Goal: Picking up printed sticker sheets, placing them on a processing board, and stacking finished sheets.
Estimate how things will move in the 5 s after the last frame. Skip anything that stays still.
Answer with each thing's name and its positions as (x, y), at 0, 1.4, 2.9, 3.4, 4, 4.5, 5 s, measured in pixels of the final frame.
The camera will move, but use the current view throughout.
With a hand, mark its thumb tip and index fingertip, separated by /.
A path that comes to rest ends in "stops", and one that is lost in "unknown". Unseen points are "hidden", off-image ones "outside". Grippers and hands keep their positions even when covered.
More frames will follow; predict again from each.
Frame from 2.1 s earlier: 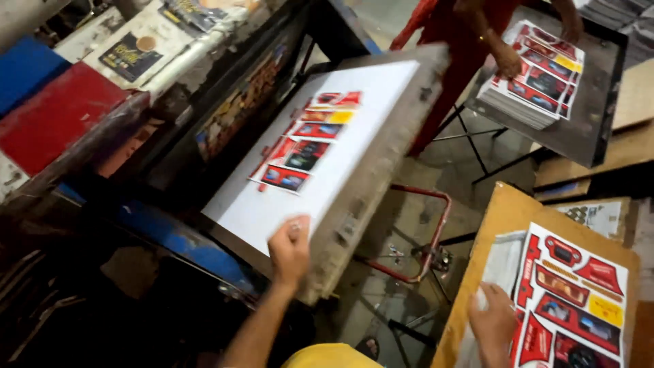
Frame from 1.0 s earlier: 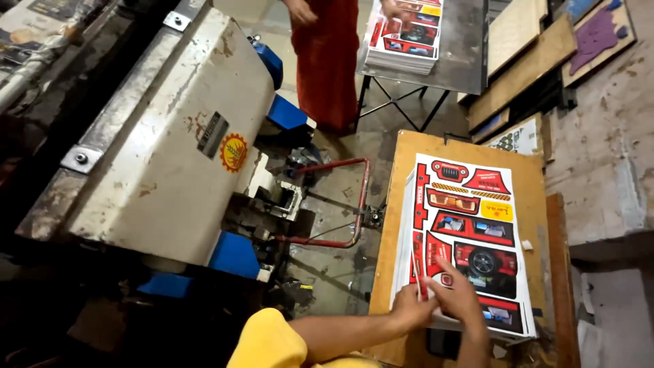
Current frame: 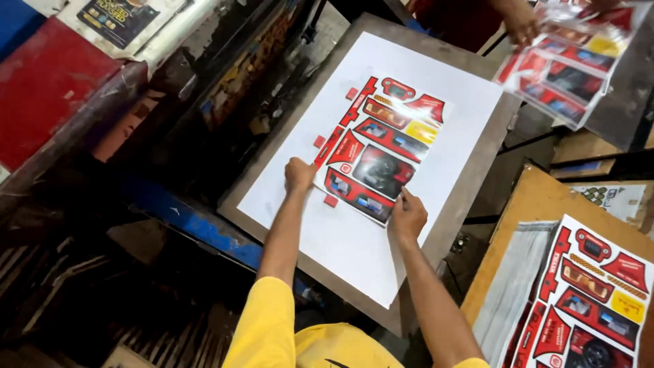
red car sticker sheet: (378, 151) (594, 75) (594, 75) (594, 75) (594, 75) (594, 75) hidden
red car sticker sheet: (591, 307) outside (422, 159) stops
red car sticker sheet: hidden hidden (627, 351) outside (595, 352) (453, 151) (397, 163)
left hand: (314, 163)/(310, 171) outside (371, 241)/(375, 248) outside outside/(554, 362) (378, 191)/(374, 202) (322, 179)/(310, 180)
right hand: (400, 199)/(405, 188) outside (529, 321)/(549, 310) outside/(544, 359) outside (474, 229)/(476, 212) (417, 220)/(421, 206)

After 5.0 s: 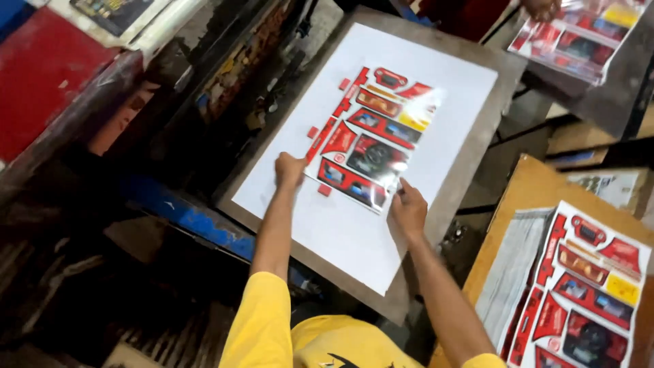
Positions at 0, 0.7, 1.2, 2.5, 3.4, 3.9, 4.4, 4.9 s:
red car sticker sheet: (374, 138) hidden hidden (585, 48) (585, 48) (585, 48) (585, 48) hidden
red car sticker sheet: (582, 296) (582, 296) (560, 278) (381, 121) hidden hidden (585, 30) (585, 30)
red car sticker sheet: hidden hidden hidden (576, 278) (636, 324) (586, 305) (460, 144) (373, 117)
left hand: (306, 160)/(293, 162) (492, 330)/(491, 329) (541, 344)/(540, 351) (317, 145)/(307, 150) (521, 338)/(522, 341) (529, 315)/(531, 312) (385, 191)/(386, 199) (313, 136)/(305, 139)
right hand: (398, 194)/(401, 180) (544, 340)/(575, 327) (577, 354)/(605, 342) (406, 183)/(412, 165) (538, 324)/(556, 312) (564, 365)/(583, 361) (482, 228)/(481, 210) (396, 177)/(409, 154)

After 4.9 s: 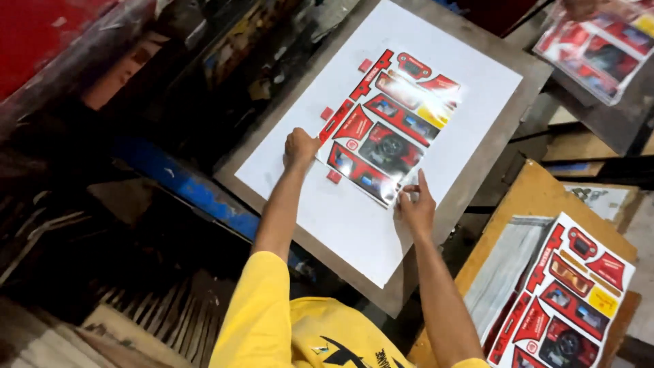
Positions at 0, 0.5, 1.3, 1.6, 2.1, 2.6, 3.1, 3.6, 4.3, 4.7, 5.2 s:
red car sticker sheet: (388, 128) (604, 62) (604, 62) (604, 62) (604, 62) (604, 62) (604, 62) (604, 62) (604, 62) (604, 62) hidden
red car sticker sheet: (567, 302) (567, 302) (530, 322) (526, 296) (455, 158) (381, 143) hidden hidden (638, 91) stops
red car sticker sheet: hidden hidden hidden (603, 349) (603, 349) (603, 349) (603, 349) (593, 356) (543, 260) (413, 162) (377, 145)
left hand: (317, 139)/(308, 140) (385, 250)/(388, 252) outside (537, 347)/(542, 343) (397, 192)/(394, 204) (318, 165)/(310, 163) (455, 339)/(454, 336) (512, 361)/(507, 367) (494, 290)/(486, 288) (346, 173)/(343, 178) (318, 184)/(313, 180)
right hand: (403, 193)/(419, 171) (511, 316)/(540, 305) outside/(541, 358) outside (488, 239)/(492, 223) (436, 224)/(442, 208) (508, 346)/(540, 336) (518, 348)/(532, 331) (529, 313)/(523, 291) (425, 213)/(438, 194) (489, 271)/(496, 255)

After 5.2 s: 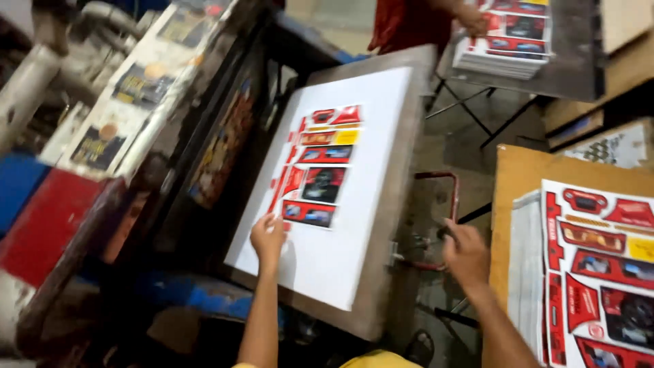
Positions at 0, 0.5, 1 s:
red car sticker sheet: (601, 281) (601, 281) (580, 290)
left hand: (280, 219)/(278, 217) (484, 333)/(485, 330) (526, 339)/(526, 337)
right hand: (450, 239)/(449, 221) (515, 319)/(535, 293) (537, 324)/(550, 302)

